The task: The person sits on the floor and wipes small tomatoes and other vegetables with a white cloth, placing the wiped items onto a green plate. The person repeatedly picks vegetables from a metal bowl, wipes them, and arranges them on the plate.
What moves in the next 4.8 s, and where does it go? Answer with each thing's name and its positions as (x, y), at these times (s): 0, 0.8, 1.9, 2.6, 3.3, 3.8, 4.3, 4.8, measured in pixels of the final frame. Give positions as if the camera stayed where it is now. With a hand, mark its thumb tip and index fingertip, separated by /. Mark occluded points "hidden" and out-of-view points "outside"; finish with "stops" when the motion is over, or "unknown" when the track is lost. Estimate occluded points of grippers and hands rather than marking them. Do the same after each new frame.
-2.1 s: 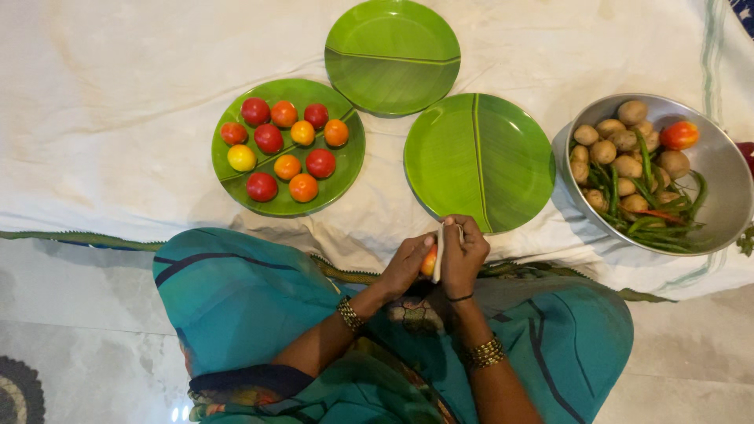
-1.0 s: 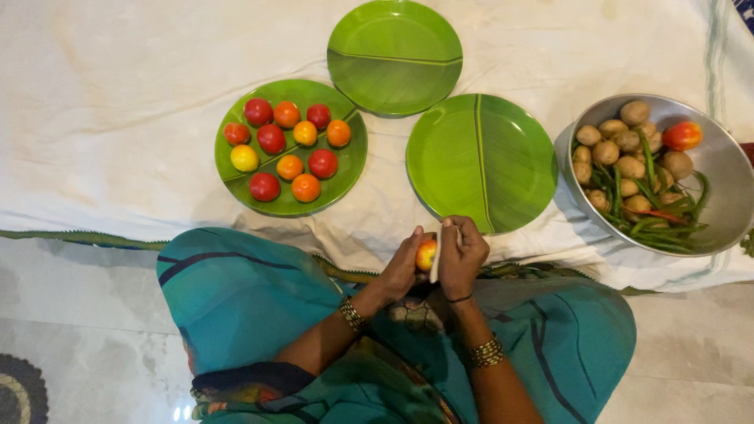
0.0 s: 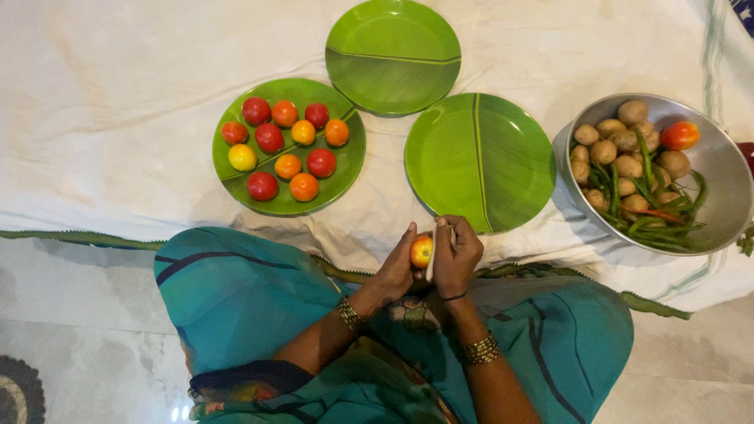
red-orange tomato: (423, 251) (430, 259) (432, 259) (435, 260) (433, 254) (437, 250) (357, 218) (179, 192)
white wiping cloth: (431, 254) (444, 251) (441, 250) (446, 248) (443, 248) (453, 242) stops
left hand: (410, 226)/(439, 237) (424, 232)/(443, 253) (431, 241)/(440, 249) (433, 241)/(437, 254) (428, 238)/(438, 247) (437, 245)/(446, 241) (384, 216)/(379, 189) (228, 182)/(208, 157)
right hand: (444, 219)/(440, 221) (457, 218)/(452, 219) (454, 216)/(449, 218) (458, 214)/(452, 216) (456, 216)/(452, 218) (469, 211)/(467, 211) stops

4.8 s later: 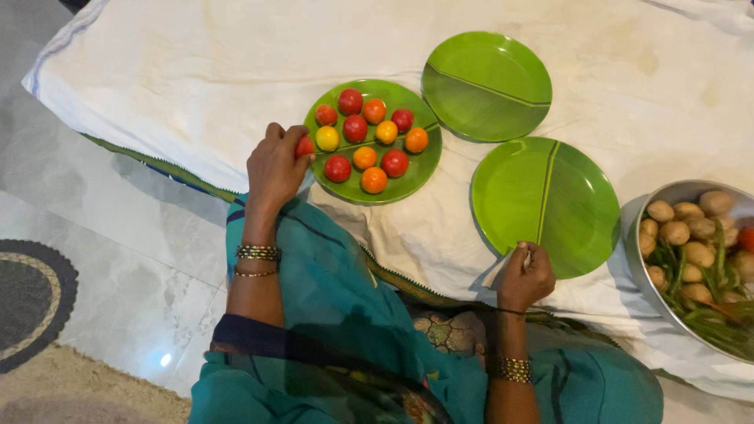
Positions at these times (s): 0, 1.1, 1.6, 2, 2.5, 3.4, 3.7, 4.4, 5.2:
red-orange tomato: (304, 146) (386, 80) (391, 92) stops
red-yellow tomato: (747, 239) (747, 239) (747, 239) (747, 239) (747, 239) (747, 239) (747, 239) (747, 240) (485, 261)
white wiping cloth: (497, 271) (498, 271) (495, 269) (493, 269) (490, 267) (698, 333) (709, 262) (723, 289) (482, 294)
left hand: (315, 155)/(306, 129) (391, 95)/(397, 67) (390, 102)/(403, 88) (382, 89)/(400, 64) (380, 103)/(387, 84) (432, 214)/(439, 204) (437, 209)/(435, 211) (452, 222)/(448, 215) (482, 280)/(493, 243)
right hand: (524, 243)/(525, 246) (519, 243)/(521, 246) (517, 242)/(519, 244) (514, 241)/(517, 244) (509, 239)/(511, 240) outside outside outside/(740, 250) (512, 259)/(498, 264)

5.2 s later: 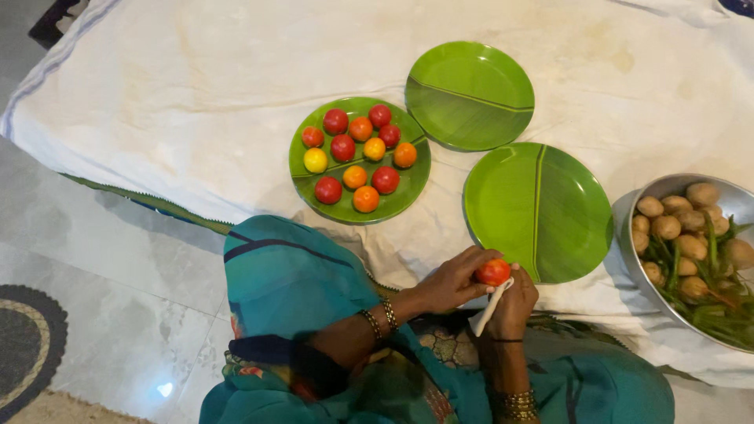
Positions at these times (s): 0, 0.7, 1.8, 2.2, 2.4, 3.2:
red-yellow tomato: (492, 272) (482, 273) (490, 287) (489, 284) (498, 286) (492, 279)
white wiping cloth: (491, 304) (502, 264) (500, 287) (502, 275) (510, 282) (506, 277)
left hand: (491, 291)/(500, 254) (483, 290)/(499, 252) (483, 304)/(501, 266) (481, 303)/(499, 268) (488, 306)/(503, 269) (486, 298)/(499, 259)
right hand: (519, 267)/(505, 272) (499, 262)/(500, 251) (513, 264)/(500, 264) (509, 262)/(498, 259) (523, 267)/(508, 265) (517, 264)/(503, 264)

